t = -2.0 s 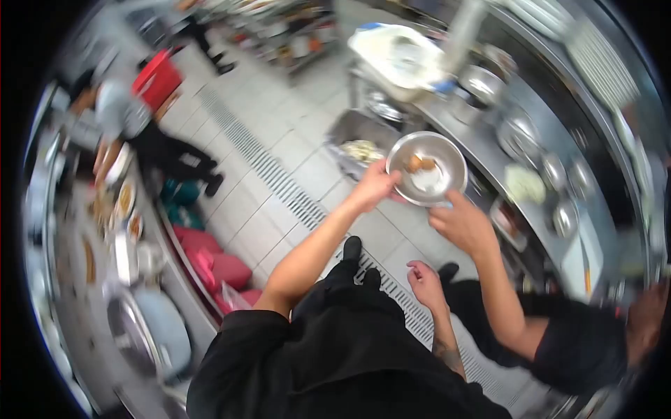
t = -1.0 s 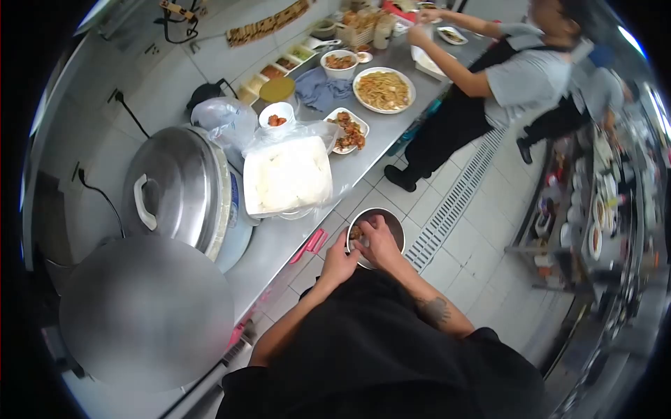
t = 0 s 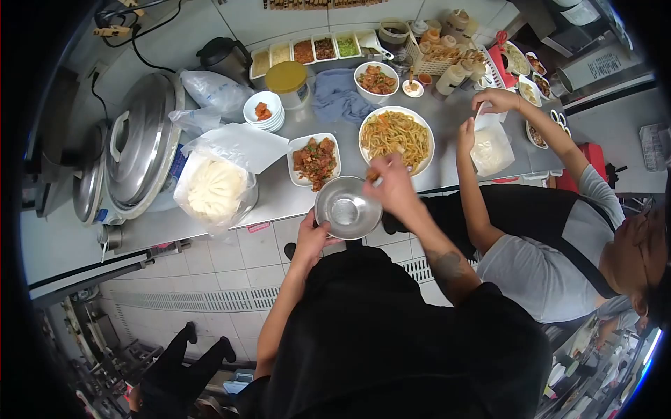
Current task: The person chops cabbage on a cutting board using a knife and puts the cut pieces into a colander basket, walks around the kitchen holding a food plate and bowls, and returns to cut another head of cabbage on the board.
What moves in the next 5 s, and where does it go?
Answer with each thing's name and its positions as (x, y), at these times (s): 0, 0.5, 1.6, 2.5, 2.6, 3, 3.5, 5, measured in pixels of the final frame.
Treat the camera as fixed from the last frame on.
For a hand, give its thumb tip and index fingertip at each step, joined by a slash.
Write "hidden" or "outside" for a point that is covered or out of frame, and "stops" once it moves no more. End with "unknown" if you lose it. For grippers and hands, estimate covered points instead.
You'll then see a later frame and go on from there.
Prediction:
small steel bowl: (348, 207) (337, 237) (204, 375) (181, 409) (179, 407) (177, 404) (155, 391) (132, 342)
steel mixing bowl: outside outside outside outside outside outside outside (138, 361)
brown fried food pieces: (373, 174) (400, 133) hidden hidden hidden hidden hidden hidden
left hand: (329, 224)/(327, 206) (320, 254)/(316, 233) (217, 383)/(219, 386) outside outside outside outside (144, 368)/(145, 370)
right hand: (369, 183)/(373, 168) (397, 139)/(403, 132) (186, 311)/(186, 306) (174, 405)/(177, 403) (173, 403)/(176, 401) (171, 401)/(173, 399) (149, 388)/(151, 385) (124, 337)/(125, 331)

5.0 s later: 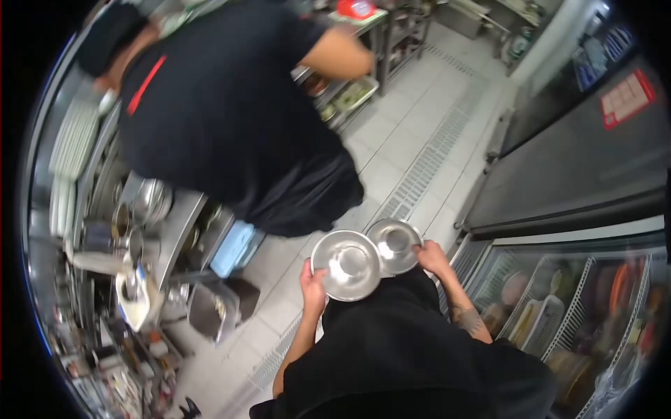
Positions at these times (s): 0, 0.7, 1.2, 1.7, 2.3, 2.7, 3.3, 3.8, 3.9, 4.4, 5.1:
small steel bowl: (393, 247) (398, 62) hidden hidden hidden hidden hidden hidden hidden hidden hidden
steel mixing bowl: (345, 265) (391, 68) outside hidden hidden hidden hidden hidden hidden hidden hidden
left hand: (322, 270)/(321, 256) (390, 77)/(387, 75) (301, 2)/(297, 6) (392, 12)/(387, 14) outside/(450, 0) outside outside outside outside outside outside
right hand: (414, 246)/(420, 253) (502, 113)/(495, 116) (503, 138)/(502, 141) (489, 61)/(490, 65) outside outside outside outside outside outside outside

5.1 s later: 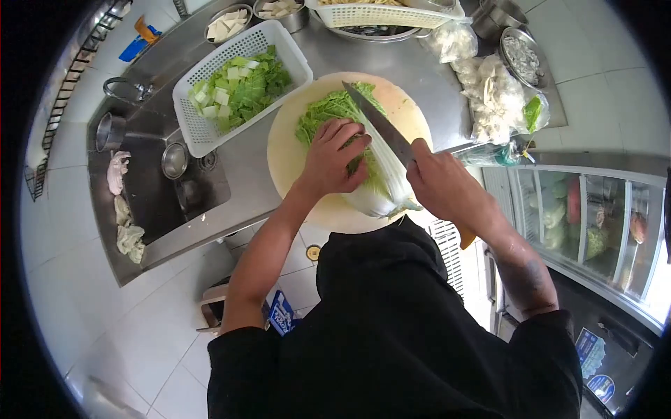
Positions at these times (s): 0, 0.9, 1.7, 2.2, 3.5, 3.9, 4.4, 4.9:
orange-handled knife: (407, 155) (384, 139) (400, 146) (406, 155) (414, 173) (417, 184) (417, 185) (407, 196)
left hand: (362, 162)/(365, 140) (361, 165)/(363, 137) (367, 163)/(349, 110) (366, 158)/(353, 110) (373, 111)/(371, 111) stops
right hand: (417, 168)/(424, 162) (388, 160)/(395, 152) (383, 146)/(391, 151) (394, 157)/(402, 160) (404, 175)/(412, 179) (404, 188)/(412, 186) (403, 196)/(423, 194) (401, 203)/(416, 205)

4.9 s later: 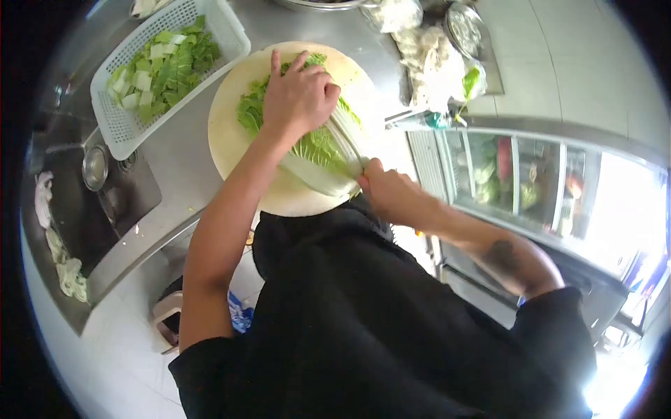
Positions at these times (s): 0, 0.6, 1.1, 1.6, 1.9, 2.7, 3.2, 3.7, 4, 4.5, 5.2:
orange-handled knife: (361, 171) (363, 163) (377, 149) (397, 182) (387, 184) (366, 184) (362, 181) (362, 185) (368, 178) (355, 152) (396, 212)
left hand: (331, 83)/(322, 84) (353, 106)/(345, 109) (352, 106)/(348, 105) (357, 105)/(349, 105) (357, 107)/(352, 103) (357, 108)/(356, 101) (357, 109)/(355, 100) (336, 117)/(357, 105) (335, 116)/(360, 101) (335, 116)/(356, 98) (333, 108)/(351, 95)
right hand: (362, 180)/(375, 179) (367, 182)/(380, 179) (378, 161)/(397, 155) (401, 194)/(415, 188) (390, 201)/(404, 195) (371, 201)/(384, 197) (367, 197)/(376, 195) (374, 205)/(379, 203) (378, 205)/(380, 184) (368, 191)/(362, 151) (416, 240)/(408, 215)

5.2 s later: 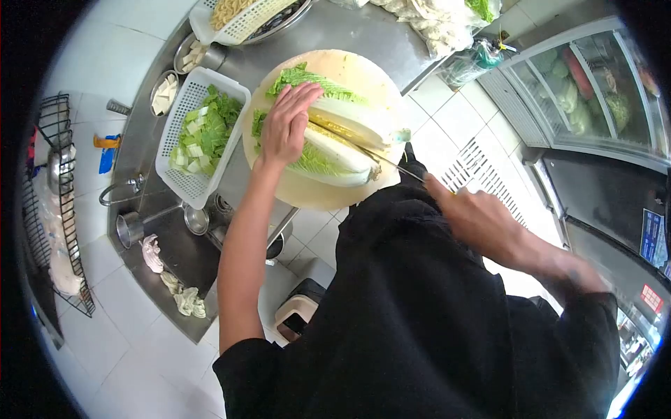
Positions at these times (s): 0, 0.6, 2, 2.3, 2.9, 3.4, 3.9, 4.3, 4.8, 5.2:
napa cabbage: (323, 126) (326, 129) (291, 158) (291, 158) (291, 158) (291, 158) (291, 158) (291, 158) (291, 158) (302, 160)
napa cabbage half: hidden (345, 104) (333, 99) (382, 50) outside outside stops
orange-handled knife: (417, 178) (517, 159) (441, 64) (520, 36) (545, 79) (552, 84) (542, 60) (408, 68) (348, 111) (436, 115)
loose green cabbage leaf: (480, 8) (480, 8) (480, 8) (480, 8) (480, 8) (478, 0) (387, 3) (262, 327) hidden hidden
left hand: (303, 112)/(320, 89) (321, 114)/(329, 82) (360, 94)/(319, 109) (393, 50)/(381, 52) outside (483, 5)/outside (380, 42)/(378, 31) (267, 330)/(265, 333) (265, 275)/(259, 275) (317, 173)/(293, 180)
right hand: (452, 204)/(435, 177) (534, 188)/(528, 161) (477, 83)/(452, 60) (536, 58)/(528, 39) (552, 97)/(553, 85) (559, 100)/(558, 92) (539, 58)/(540, 47) (419, 86)/(428, 55) (370, 145)/(369, 105) (428, 142)/(431, 136)

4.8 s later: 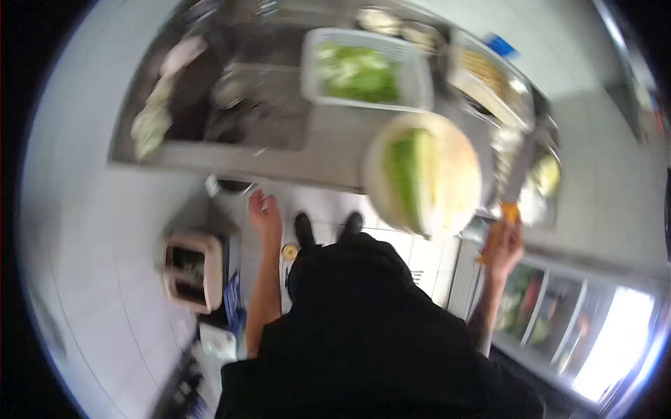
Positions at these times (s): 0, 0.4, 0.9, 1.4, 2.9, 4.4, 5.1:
napa cabbage: (413, 178) (421, 179) (418, 151) (441, 174) (431, 173) stops
orange-handled knife: (511, 204) (511, 239) (497, 235) (494, 223) (472, 189) (455, 178) (452, 193)
left hand: (271, 199)/(260, 192) (436, 198)/(404, 180) (428, 171)/(428, 144) (448, 194)/(462, 174) (457, 174)/(463, 165) (450, 175)/(459, 163) (439, 178)/(450, 163)
right hand: (508, 224)/(515, 211) (498, 245)/(501, 244) (492, 247)/(495, 242) (490, 233)/(493, 231) (472, 203)/(474, 201) (449, 193)/(451, 191) (454, 207)/(457, 205)

